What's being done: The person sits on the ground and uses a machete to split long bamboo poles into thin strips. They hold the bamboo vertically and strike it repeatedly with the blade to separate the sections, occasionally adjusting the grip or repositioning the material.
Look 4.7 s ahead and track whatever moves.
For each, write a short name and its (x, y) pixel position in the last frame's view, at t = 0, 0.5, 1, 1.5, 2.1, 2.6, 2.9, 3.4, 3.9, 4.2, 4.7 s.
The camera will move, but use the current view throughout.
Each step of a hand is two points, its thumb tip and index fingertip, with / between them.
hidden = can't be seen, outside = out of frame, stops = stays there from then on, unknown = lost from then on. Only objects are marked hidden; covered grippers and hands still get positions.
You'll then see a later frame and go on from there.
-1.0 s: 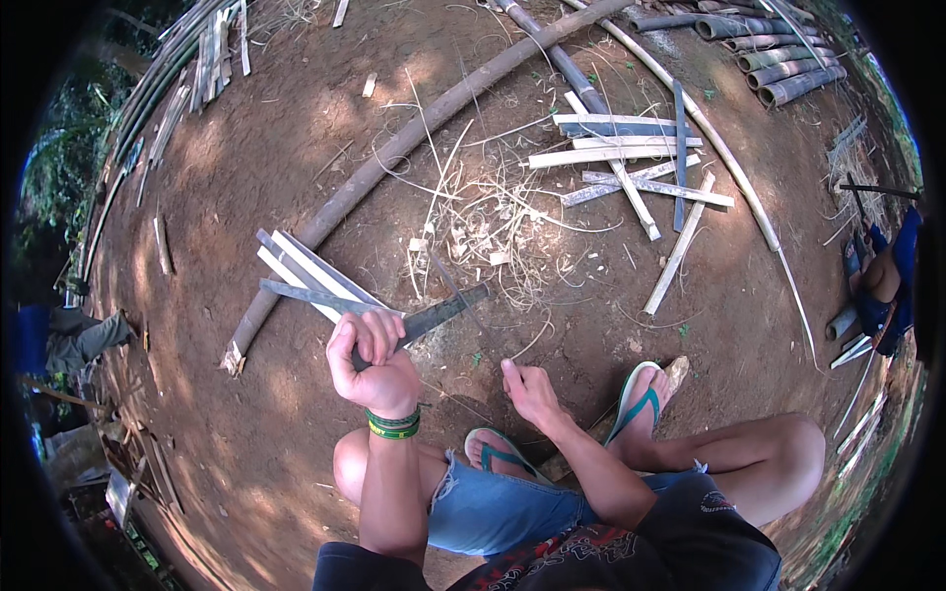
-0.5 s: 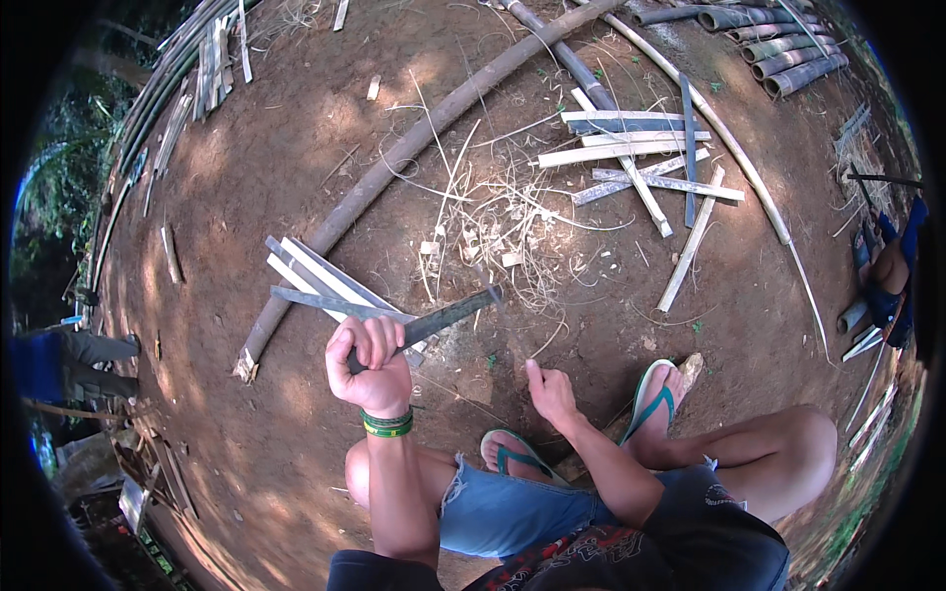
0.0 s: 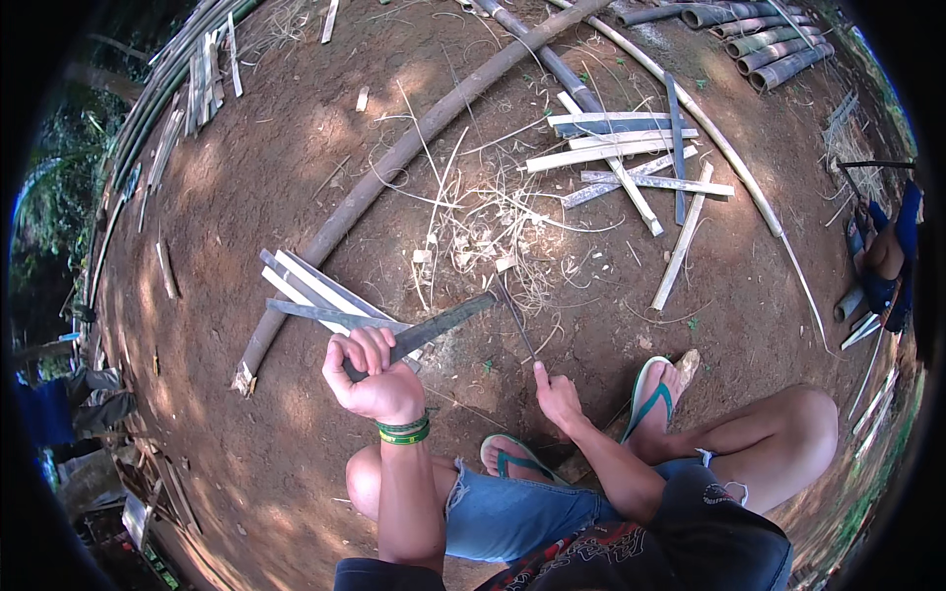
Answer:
dark green bamboo strip: (421, 332) (429, 331) (431, 325) (443, 335) (455, 269) (352, 291) (392, 299) (389, 306) (382, 309) (370, 308) (385, 320)
machete with curved wooden handle: (519, 321) (498, 336) (481, 306) (515, 267) (416, 205) (473, 228) (414, 282) (446, 305) (443, 303) (481, 312) (393, 313)
left hand: (327, 345)/(356, 368) (337, 338)/(365, 362) (319, 331)/(376, 323) (316, 368)/(348, 378) (419, 282)/(425, 248) (350, 283)/(337, 278) (358, 293)/(352, 281) (363, 315)/(356, 303) (352, 317)/(344, 305) (332, 313)/(326, 305) (332, 305)/(337, 320)
right hand: (533, 370)/(538, 395) (518, 373)/(522, 393) (504, 360)/(504, 388) (484, 312)/(475, 326) (467, 304)/(479, 301) (470, 304)/(465, 308) (445, 357)/(448, 358) (468, 358)/(484, 368) (474, 354)/(487, 359) (500, 352)/(512, 356) (426, 380)/(443, 390)

